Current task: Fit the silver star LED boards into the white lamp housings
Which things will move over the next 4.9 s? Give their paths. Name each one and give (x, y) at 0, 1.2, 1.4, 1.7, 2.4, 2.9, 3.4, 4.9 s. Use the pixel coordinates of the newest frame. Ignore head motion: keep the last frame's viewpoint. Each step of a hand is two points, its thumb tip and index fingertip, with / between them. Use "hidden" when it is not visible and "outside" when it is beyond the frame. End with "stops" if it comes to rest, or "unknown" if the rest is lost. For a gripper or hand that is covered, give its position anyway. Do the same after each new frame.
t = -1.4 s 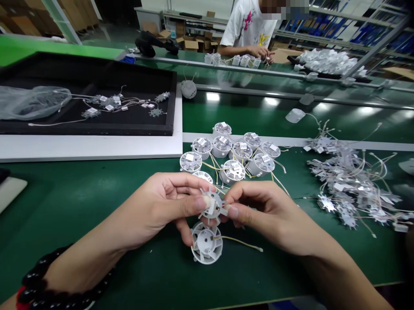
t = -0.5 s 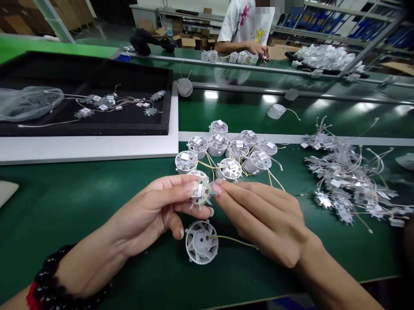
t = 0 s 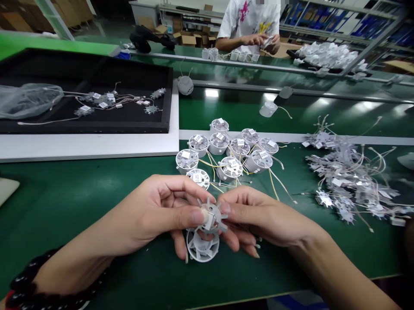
silver star LED board: (212, 218) (205, 200) (203, 201) (205, 196) (204, 237) (204, 244) (205, 243) (193, 226)
white lamp housing: (202, 242) (202, 242) (202, 242) (202, 242) (201, 239) (202, 242) (204, 242) (194, 230)
left hand: (214, 214)/(213, 209) (204, 196)/(201, 190) (203, 195)/(199, 192) (205, 195)/(198, 188) (200, 255)/(207, 226) (207, 283)/(211, 237) (209, 280)/(210, 238) (205, 246)/(222, 221)
right hand: (215, 205)/(221, 235) (214, 207)/(208, 206) (220, 208)/(211, 213) (213, 203)/(210, 206) (212, 239)/(231, 247) (210, 240)/(233, 247) (211, 242)/(235, 247) (231, 191)/(231, 202)

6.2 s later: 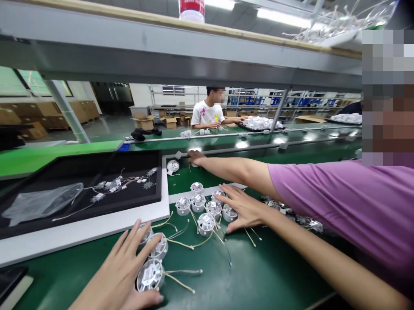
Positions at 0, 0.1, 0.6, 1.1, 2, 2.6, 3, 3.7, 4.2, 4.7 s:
silver star LED board: (150, 276) (150, 275) (146, 276) (139, 285) hidden hidden hidden hidden hidden hidden
white lamp housing: (150, 277) (150, 277) (146, 277) (139, 287) (120, 295) hidden hidden hidden hidden hidden
white lamp housing: (158, 246) (158, 246) (151, 248) (145, 253) (143, 256) (148, 249) (149, 250) hidden hidden hidden
white lamp housing: (145, 234) (145, 234) (129, 241) (120, 250) (116, 260) (126, 249) (128, 247) hidden hidden hidden
bunch of white lamp housings: (223, 207) (223, 206) (226, 206) (223, 207) (216, 209) (219, 203) (220, 198) (219, 179) (205, 153) (199, 150)
left hand: (160, 293)/(162, 236) (158, 300)/(164, 234) (150, 290)/(156, 238) (137, 304)/(159, 248) (129, 304)/(154, 244) (140, 280)/(162, 248) (148, 278)/(162, 243) unknown
right hand: (229, 237)/(215, 196) (226, 234)/(212, 196) (230, 229)/(218, 200) (229, 224)/(215, 199) (212, 222)/(211, 203) (213, 212)/(214, 195) (214, 206)/(215, 191) (214, 183)/(214, 172) (200, 153)/(201, 151) (195, 149)/(197, 148)

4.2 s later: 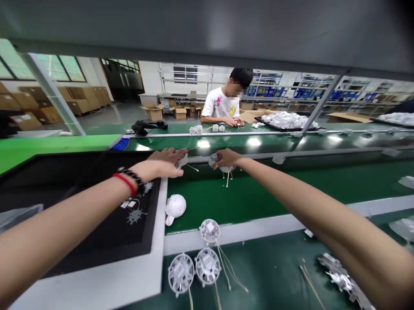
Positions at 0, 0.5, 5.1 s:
bunch of white lamp housings: (221, 161) (211, 152) hidden
left hand: (183, 170)/(185, 151) (198, 153)/(196, 147) unknown
right hand: (214, 162)/(216, 157) (207, 152)/(209, 150) (196, 152)/(198, 149)

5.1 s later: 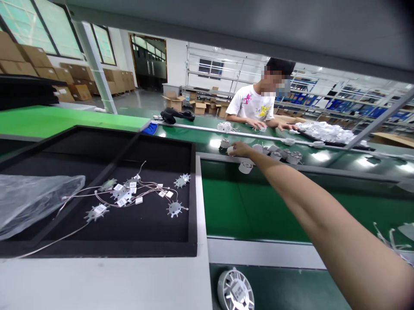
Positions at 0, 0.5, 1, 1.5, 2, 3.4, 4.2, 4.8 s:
white lamp housing: (233, 150) (228, 148) (229, 133) (201, 213) (221, 223) (236, 150) hidden hidden
right hand: (228, 149)/(230, 147) (225, 150)/(227, 148) (223, 141)/(229, 119) (215, 230)/(221, 189) (225, 203)/(229, 212) (227, 157)/(229, 144) (239, 178)/(237, 173) outside

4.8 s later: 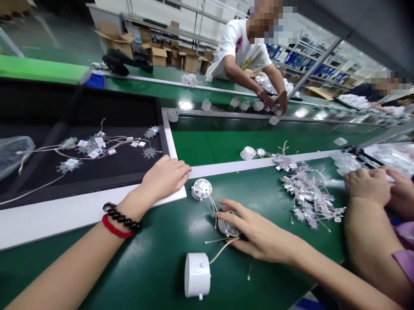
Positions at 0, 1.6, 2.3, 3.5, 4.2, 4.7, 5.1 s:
white lamp housing: (202, 189) (218, 138) (190, 103) hidden hidden hidden hidden
white lamp housing: (229, 224) (229, 135) hidden hidden hidden hidden hidden
white lamp housing: (248, 153) (248, 153) (248, 153) (248, 153) (182, 158) (197, 186) (204, 193)
white lamp housing: (173, 115) (173, 115) (173, 115) (173, 115) (173, 115) (176, 120) (232, 180)
left hand: (189, 171)/(188, 173) (188, 176)/(188, 177) (187, 179)/(185, 180) (189, 179)/(185, 181) (180, 165)/(185, 160) (196, 169)/(201, 173) (207, 180)/(210, 181)
right hand: (232, 240)/(215, 217) (218, 150)/(215, 125) (186, 99)/(187, 97) (187, 98)/(186, 103) (190, 113)/(190, 114) (174, 110)/(178, 114) (236, 174)/(235, 180)

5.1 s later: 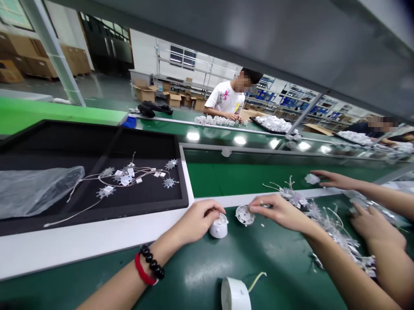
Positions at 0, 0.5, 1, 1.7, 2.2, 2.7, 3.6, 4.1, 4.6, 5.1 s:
white lamp housing: (235, 295) (235, 295) (235, 295) (235, 295) outside stops
white lamp housing: (219, 226) (229, 234) (225, 237) (229, 260) (234, 261) (228, 256) (246, 283) (246, 283) (246, 283) hidden
white lamp housing: (245, 214) (252, 223) stops
white lamp housing: (226, 152) (226, 152) (216, 151) (247, 242) (247, 242) (247, 242) hidden hidden hidden hidden
silver star LED board: hidden hidden hidden hidden hidden hidden (300, 242) (296, 239) (290, 240) (278, 238)
left hand: (221, 213)/(224, 214) (226, 226)/(234, 222) (235, 261)/(234, 245) (234, 253)/(241, 249) (234, 251)/(246, 247) (229, 245)/(242, 236) (279, 247)/(281, 229) (287, 247)/(274, 228) (285, 240)/(291, 236) (279, 247)/(280, 226)
right hand: (249, 209)/(248, 215) (234, 161)/(235, 159) (215, 148)/(216, 150) outside/(240, 281) outside/(248, 280) (276, 261)/(263, 245) (308, 253)/(285, 220) (309, 232)/(304, 225) (287, 242)/(282, 230) (275, 239)/(274, 228)

